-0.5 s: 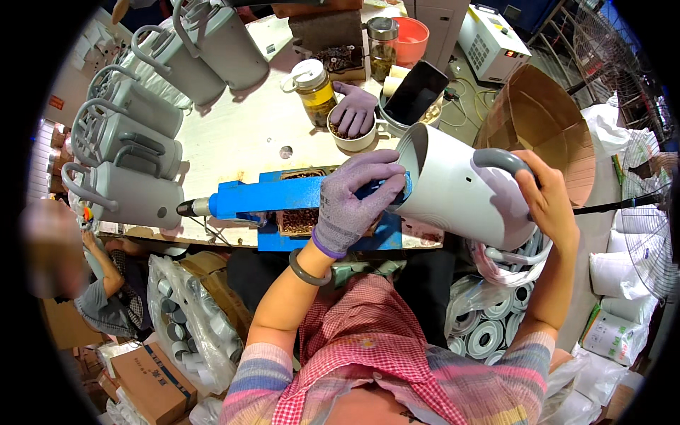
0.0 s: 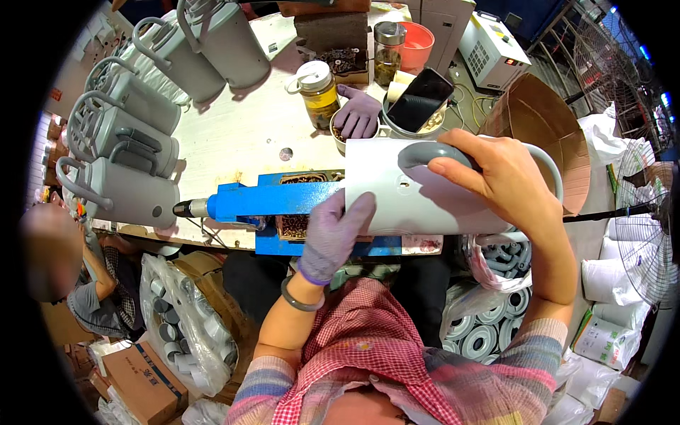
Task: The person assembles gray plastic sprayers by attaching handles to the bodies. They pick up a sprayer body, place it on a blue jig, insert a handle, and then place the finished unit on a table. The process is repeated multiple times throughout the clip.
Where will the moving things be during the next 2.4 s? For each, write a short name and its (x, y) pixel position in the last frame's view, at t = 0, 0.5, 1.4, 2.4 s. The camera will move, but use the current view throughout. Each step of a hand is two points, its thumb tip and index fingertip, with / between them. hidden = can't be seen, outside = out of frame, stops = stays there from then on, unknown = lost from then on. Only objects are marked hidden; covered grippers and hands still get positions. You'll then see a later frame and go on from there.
gray plastic sprayer body with dark gray handle: (436, 186) (433, 197) (429, 197) (492, 332)
left hand: (365, 193)/(370, 188) (379, 190)/(381, 195) (383, 192)/(392, 189) (416, 316)/(430, 301)
right hand: (442, 167)/(454, 149) (429, 177)/(463, 175) (420, 188)/(457, 173) (509, 307)/(507, 304)

